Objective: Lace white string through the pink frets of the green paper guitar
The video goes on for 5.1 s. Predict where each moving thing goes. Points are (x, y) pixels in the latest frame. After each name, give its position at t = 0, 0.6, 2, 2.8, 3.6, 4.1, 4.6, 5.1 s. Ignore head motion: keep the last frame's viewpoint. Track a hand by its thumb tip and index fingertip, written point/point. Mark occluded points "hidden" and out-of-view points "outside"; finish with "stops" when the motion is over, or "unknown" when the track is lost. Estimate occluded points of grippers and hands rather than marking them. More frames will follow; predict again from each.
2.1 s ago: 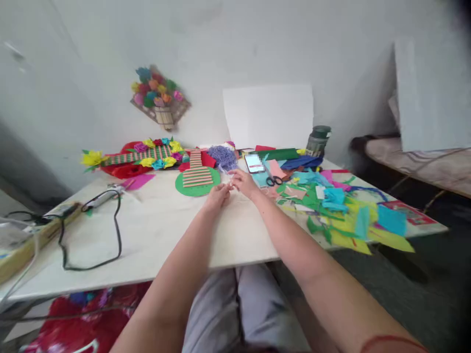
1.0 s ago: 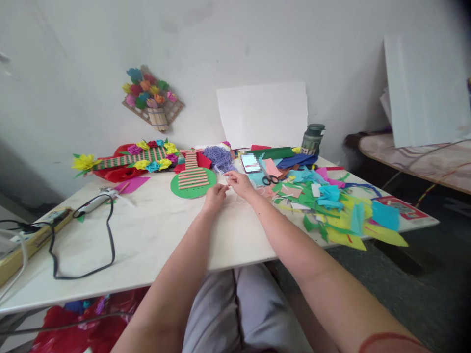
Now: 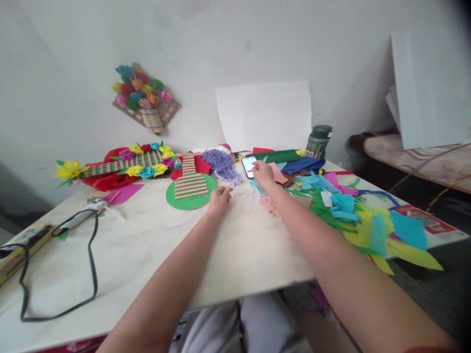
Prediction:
black-handled scissors: (273, 184) (273, 184) (273, 184) (273, 184) (270, 182) (269, 182) (269, 178) (267, 164)
white string: (236, 193) (235, 193) (235, 193) (235, 194) (237, 190) (230, 193) (228, 192) (225, 191)
left hand: (231, 186)/(232, 191) (230, 184)/(232, 191) (230, 185)/(232, 191) (235, 188)/(233, 197) (229, 192)/(229, 197) (225, 190)/(225, 194) (223, 189)/(223, 193) (217, 187)/(218, 193)
right hand: (255, 169)/(252, 165) (244, 175)/(257, 164) (242, 169)/(253, 160) (233, 185)/(236, 189) (270, 175)/(268, 174) (272, 183)/(273, 181) (272, 182)/(275, 176) (269, 171)/(274, 164)

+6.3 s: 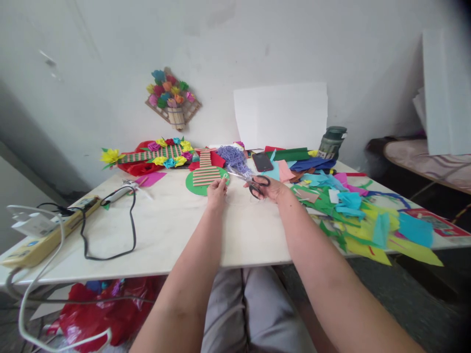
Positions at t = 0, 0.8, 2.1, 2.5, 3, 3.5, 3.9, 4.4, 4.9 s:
black-handled scissors: (252, 182) (253, 184) (248, 182) (247, 181) (243, 181) (243, 181) (260, 169) (278, 177) hidden
white string: (230, 180) (230, 180) (234, 181) (234, 181) (232, 181) (234, 183) (231, 183) (224, 191) (226, 192)
right hand: (254, 177)/(246, 187) (252, 180)/(245, 189) (248, 174)/(237, 185) (245, 174)/(238, 184) (243, 175)/(237, 183) (243, 175)/(238, 184) (256, 165)/(255, 166) (281, 178)/(283, 176) (278, 172)/(277, 168)

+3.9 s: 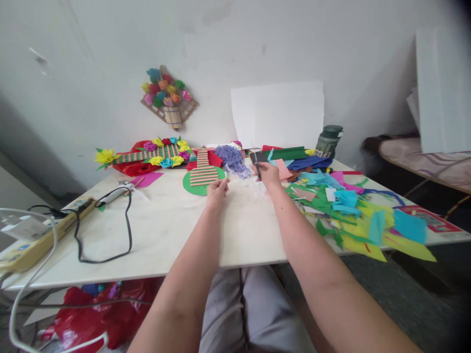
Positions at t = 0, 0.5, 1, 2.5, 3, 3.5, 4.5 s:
black-handled scissors: (258, 169) (275, 176) hidden (279, 182) stops
white string: (228, 182) (222, 190) (223, 192) (215, 193) (252, 176) (223, 194) (227, 192)
left hand: (229, 178)/(228, 184) (221, 177)/(223, 178) (224, 177)/(226, 178) (191, 171)/(192, 175) (205, 174)/(205, 175) (227, 184)/(226, 187) (216, 177)/(216, 177)
right hand: (253, 164)/(253, 166) (279, 177)/(280, 176) (275, 171)/(275, 167) (232, 203)/(226, 200) (286, 158)/(281, 147) (269, 162)/(255, 165) (240, 192)/(236, 192)

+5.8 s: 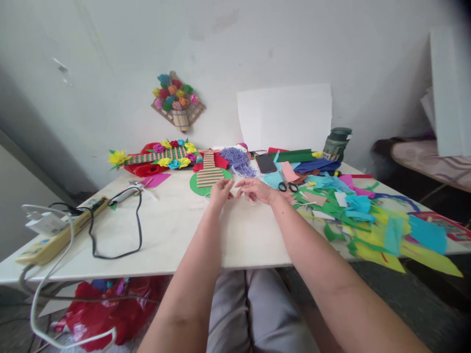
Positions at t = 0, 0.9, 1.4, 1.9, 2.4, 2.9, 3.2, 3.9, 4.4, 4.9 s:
white string: (235, 191) (240, 188) (236, 169) (225, 198) (220, 198) (213, 200) stops
green paper guitar with pink frets: (210, 177) (210, 177) (210, 177) (210, 177) (210, 177) (206, 175) stops
left hand: (234, 180)/(234, 184) (241, 182)/(245, 186) (196, 175)/(202, 179) (232, 182)/(232, 186) (219, 182)/(217, 186) (186, 181)/(185, 179) (187, 177)/(185, 175) (193, 172)/(191, 172) (191, 173)/(190, 174) (192, 177)/(190, 174)
right hand: (242, 191)/(237, 187) (251, 184)/(244, 183) (283, 160)/(274, 153) (245, 182)/(242, 175) (226, 189)/(226, 191) (218, 192)/(213, 190) (212, 200)/(209, 196) (208, 193)/(206, 192) (203, 182)/(201, 183) (206, 180)/(205, 182)

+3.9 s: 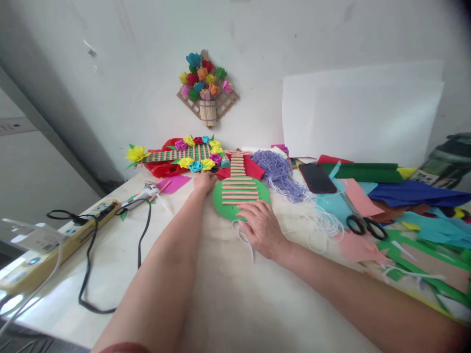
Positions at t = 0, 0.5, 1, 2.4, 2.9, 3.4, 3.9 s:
green paper guitar with pink frets: (240, 191) (239, 190) (239, 190) (243, 184) (246, 182) (250, 191) (257, 196)
left hand: (216, 178)/(214, 177) (215, 179)/(213, 180) (216, 184)/(213, 180) (215, 189)/(215, 190) (199, 187)/(201, 182) (214, 191)/(212, 182) (265, 225)/(261, 214)
right hand: (240, 222)/(235, 218) (232, 200)/(229, 200) (236, 197)/(233, 198) (234, 205)/(228, 200) (239, 199)/(233, 194) (243, 201)/(238, 202) (290, 198)/(290, 200)

